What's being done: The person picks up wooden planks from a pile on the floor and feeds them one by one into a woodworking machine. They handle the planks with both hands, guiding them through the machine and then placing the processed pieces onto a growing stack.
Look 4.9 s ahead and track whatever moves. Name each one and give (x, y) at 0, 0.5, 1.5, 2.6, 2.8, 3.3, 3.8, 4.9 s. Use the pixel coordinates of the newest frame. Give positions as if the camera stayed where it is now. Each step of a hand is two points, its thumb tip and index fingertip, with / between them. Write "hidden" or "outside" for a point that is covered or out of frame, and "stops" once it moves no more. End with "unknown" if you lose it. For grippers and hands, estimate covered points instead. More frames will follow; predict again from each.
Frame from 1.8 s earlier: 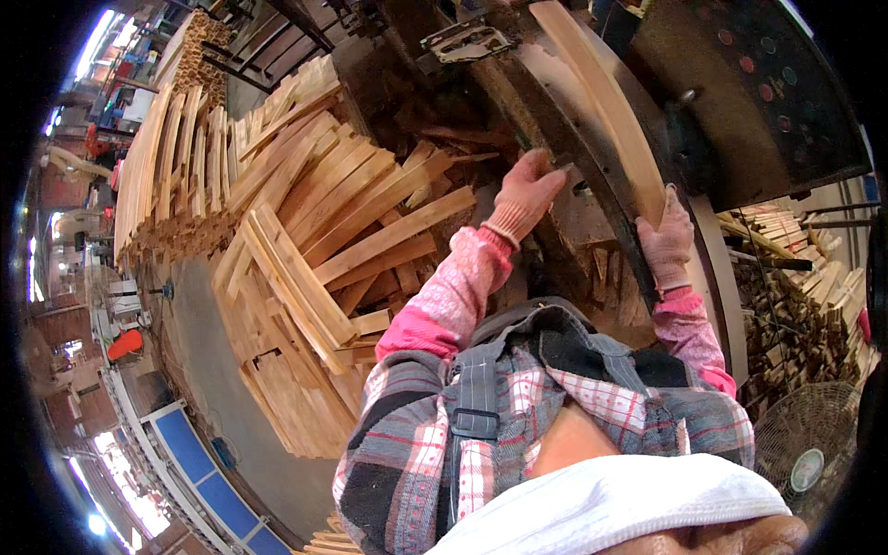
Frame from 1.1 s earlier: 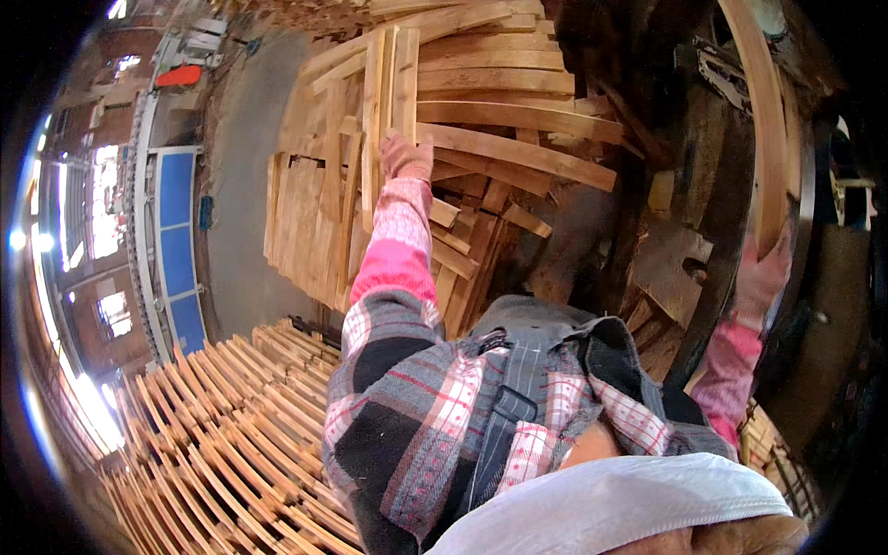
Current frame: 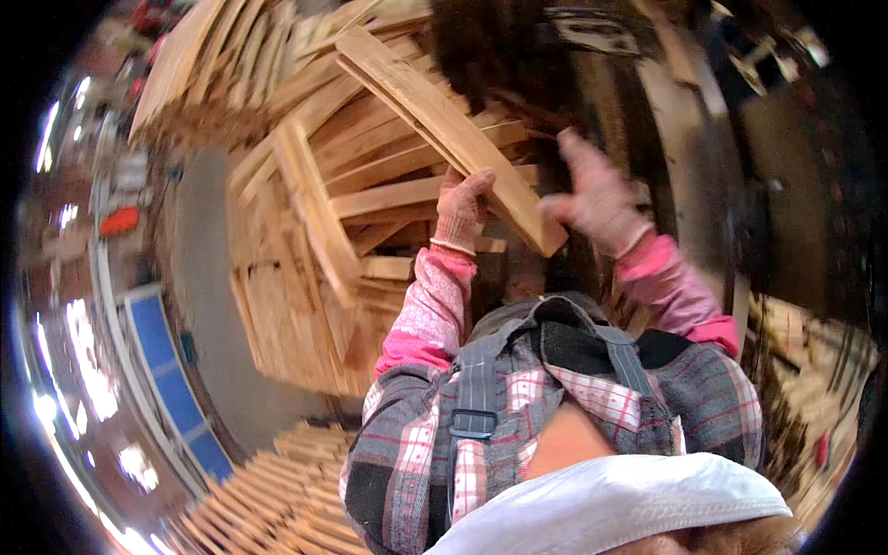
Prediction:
curved wooden plank: (451, 132) (722, 137) (701, 170) hidden hidden hidden hidden hidden
curved wooden plank: (316, 208) (316, 208) (310, 175) (667, 140) (698, 125) (656, 33) (698, 167) hidden
curved wooden plank: hidden hidden hidden (318, 281) (318, 281) (318, 281) (298, 262) (617, 166)
curved wooden plank: (402, 194) (402, 194) (402, 194) (402, 194) (402, 194) (402, 194) (402, 194) (411, 176)
left hand: (491, 175)/(482, 153) (608, 202)/(600, 182) (345, 237)/(316, 233) (616, 218)/(613, 182) (567, 224)/(562, 198) (374, 273)/(344, 277) (328, 275)/(313, 280) (470, 66)/(486, 58)
right hand: (560, 192)/(577, 135) (694, 238)/(731, 221) (699, 267)/(726, 254) (673, 265)/(701, 244) (695, 233)/(728, 219) (692, 113)/(713, 100) (705, 279)/(730, 274) (617, 235)/(630, 204)

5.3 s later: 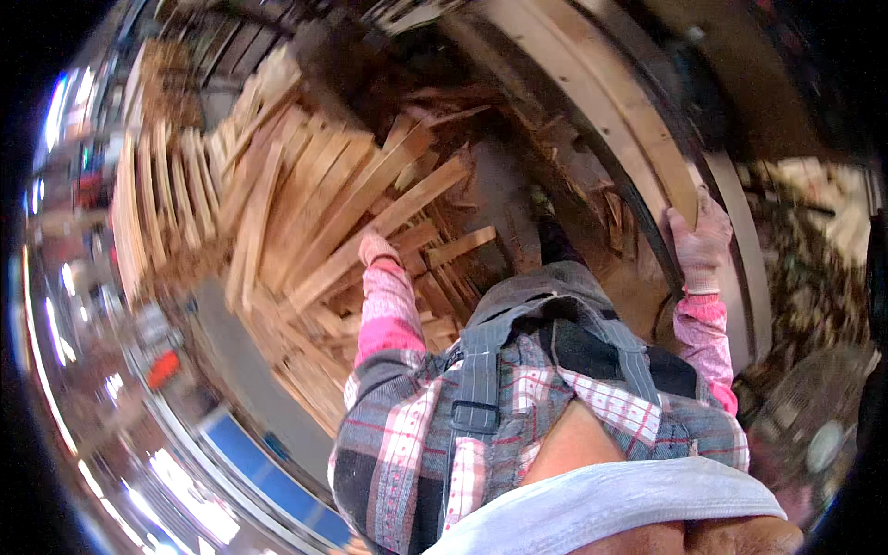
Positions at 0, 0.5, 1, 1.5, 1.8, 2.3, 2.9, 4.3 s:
curved wooden plank: (631, 104) outside hidden hidden hidden hidden hidden hidden
curved wooden plank: (382, 226) (393, 252) (362, 196) (558, 25) outside outside hidden hidden
curved wooden plank: (386, 270) (386, 270) (386, 270) (385, 279) (390, 288) (374, 194) outside hidden
curved wooden plank: (364, 201) (364, 201) (364, 201) (364, 201) (364, 201) (364, 201) (380, 228) outside
curved wooden plank: hidden hidden hidden hidden (358, 238) (358, 238) (358, 238) (359, 256)
left hand: (386, 226)/(376, 232) (383, 255)/(384, 259) (378, 202)/(377, 192) (401, 268)/(405, 274) (406, 269)/(412, 280) (444, 175)/(433, 167) (377, 229)/(380, 241) (362, 237)/(370, 239)
right hand: (673, 202)/(694, 178) (614, 39)/(617, 14) (554, 151)/(514, 103) (665, 132)/(676, 103) (592, 35)/(593, 13) (524, 195)/(491, 145) (624, 58)/(627, 45) (572, 7)/outside

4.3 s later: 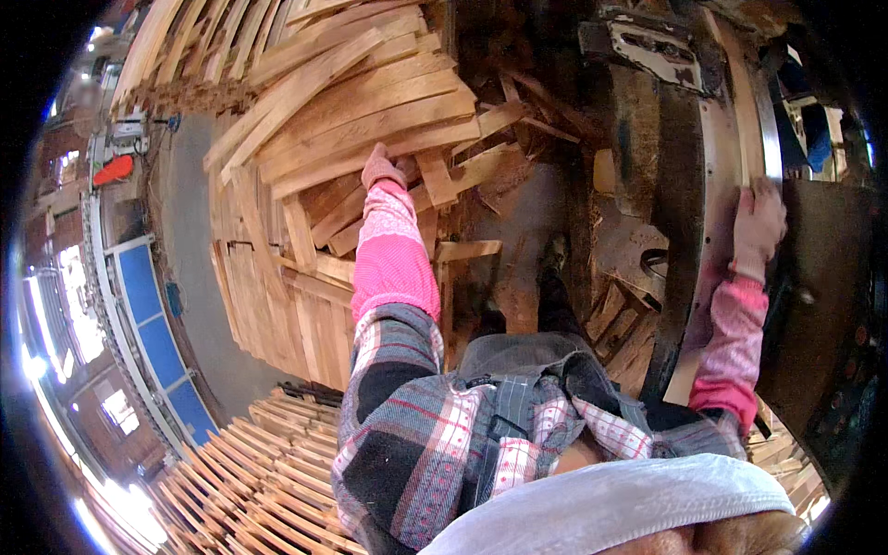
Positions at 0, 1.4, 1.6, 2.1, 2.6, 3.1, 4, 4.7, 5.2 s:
curved wooden plank: (375, 154) (717, 58) (748, 87) hidden hidden hidden hidden hidden hidden
curved wooden plank: (368, 133) (369, 135) (419, 128) (708, 140) (761, 134) (768, 162) (753, 103) hidden hidden
curved wooden plank: (361, 111) (361, 111) (361, 111) (361, 111) (361, 111) (373, 97) (454, 174) (762, 255) (762, 82)
left hand: (392, 138)/(395, 144) (397, 141)/(392, 120) (417, 131)/(412, 121) (694, 207)/(690, 173) (487, 149)/(484, 143) (377, 108)/(360, 96) (475, 175)/(466, 161) (679, 267)/(670, 242) (509, 220)/(503, 204)
right hand: (748, 194)/(759, 187) (710, 135)/(726, 116) (636, 150)/(658, 107) (680, 289)/(715, 275) (742, 219)/(774, 216) (739, 271)/(774, 263) (737, 167)/(757, 162) (690, 347)/(726, 345) (738, 160)/(772, 148)

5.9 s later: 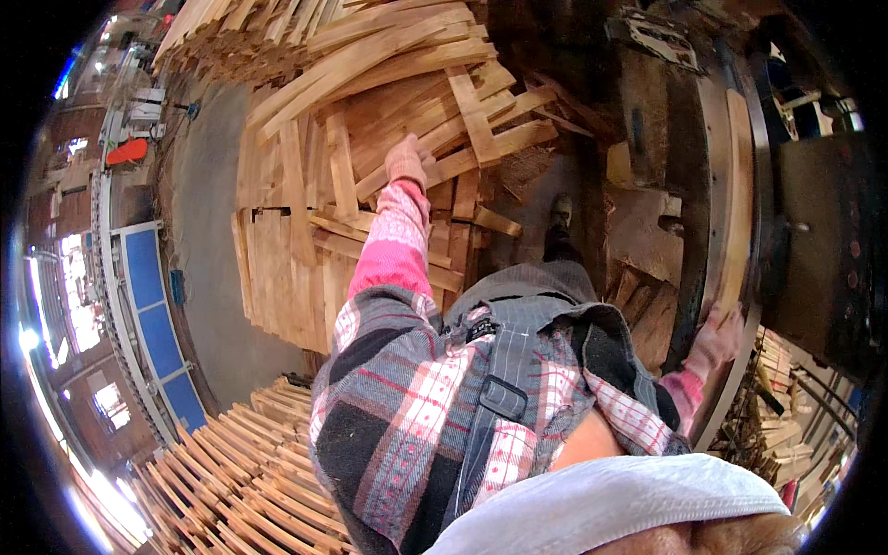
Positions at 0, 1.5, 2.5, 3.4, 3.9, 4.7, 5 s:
curved wooden plank: (433, 142) (636, 69) (756, 128) hidden hidden hidden hidden
curved wooden plank: hidden (528, 83) (559, 149) (763, 131) hidden hidden hidden
curved wooden plank: (400, 225) (400, 225) (400, 225) (400, 225) (400, 225) (468, 243) (729, 137)
curved wooden plank: hidden hidden (402, 248) (402, 248) (402, 240) (419, 289) (433, 185)
curved wooden plank: hidden hidden (398, 276) (397, 260) (382, 270) (384, 302) (435, 182)
left hand: (411, 134)/(415, 139) (538, 64)/(539, 72) (591, 157)/(591, 166) (447, 261)/(427, 269) (454, 250)/(436, 272) (386, 299)/(400, 276) (412, 190)/(424, 171)
right hand: (718, 306)/(733, 307) (625, 178)/(642, 164) (678, 232)/(690, 183) (767, 187)/(777, 188) (493, 220)/(481, 193) (578, 272)/(557, 266) (728, 218)/(742, 196)

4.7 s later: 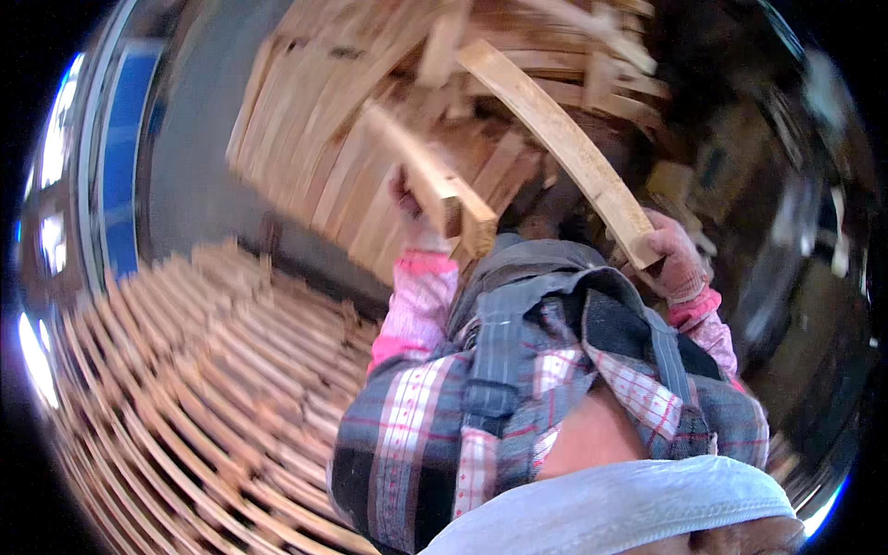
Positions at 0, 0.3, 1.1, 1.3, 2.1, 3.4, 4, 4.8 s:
curved wooden plank: (566, 144) (795, 211) (823, 190) hidden hidden hidden hidden hidden
curved wooden plank: (441, 178) (528, 73) (675, 20) (751, 47) (814, 203) hidden hidden hidden
curved wooden plank: (413, 169) (569, 62) (738, 53) (804, 81) (697, 140) (806, 158) hidden hidden
wooden plank: hidden hidden hidden hidden hidden (523, 163) (664, 205) (775, 240)
left hand: (396, 174)/(423, 155) (509, 62)/(522, 55) (662, 57)/(660, 45) (737, 96)/(728, 81) (648, 158)/(642, 147) (514, 163)/(510, 155) (598, 173)/(609, 160) (642, 221)/(661, 198)
right hand: (650, 240)/(616, 223) (758, 273)/(776, 264) (776, 146)/(792, 136) (701, 165)/(731, 144) (797, 239)/(808, 240) (787, 216)/(804, 211) (660, 268)/(686, 217) (736, 297)/(749, 303)

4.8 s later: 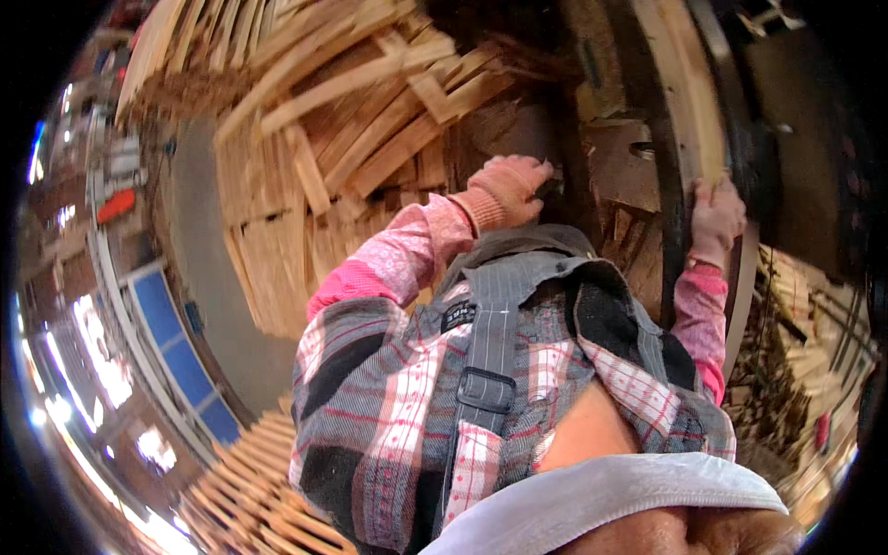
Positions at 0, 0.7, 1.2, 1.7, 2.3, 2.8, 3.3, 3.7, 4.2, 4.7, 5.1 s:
wooden plank: (697, 94) (690, 15) hidden hidden hidden hidden hidden hidden hidden hidden hidden
curved wooden plank: (423, 132) (423, 132) (432, 156) (437, 202) (617, 66) (698, 27) outside hidden hidden hidden hidden
curved wooden plank: hidden hidden hidden (442, 219) (448, 127) (488, 131) (534, 59) (684, 99) outside hidden hidden
curved wooden plank: hidden (388, 137) (388, 137) (388, 137) (388, 137) (388, 137) (388, 137) (388, 137) (403, 126) (508, 165) (648, 67)
curved wooden plank: hidden hidden hidden hidden hidden hidden hidden hidden hidden (481, 203) (573, 81)
left hand: (538, 207)/(546, 170) (490, 308)/(479, 303) (477, 161)/(482, 160) (468, 202)/(471, 193) (488, 140)/(487, 111) (541, 157)/(533, 141) (594, 122)/(591, 104) (424, 138)/(401, 127) (403, 165)/(386, 152) (478, 251)/(485, 241) (599, 124)/(594, 106)
right hand: (702, 183)/(722, 177) (517, 43)/(513, 9) (535, 112)/(505, 84) (548, 191)/(526, 168) (633, 202)/(666, 164) (707, 78)/(719, 69) (611, 217)/(633, 164) (686, 195)/(704, 184) (661, 39)/(667, 22) (513, 248)/(524, 202) (619, 195)/(649, 167)

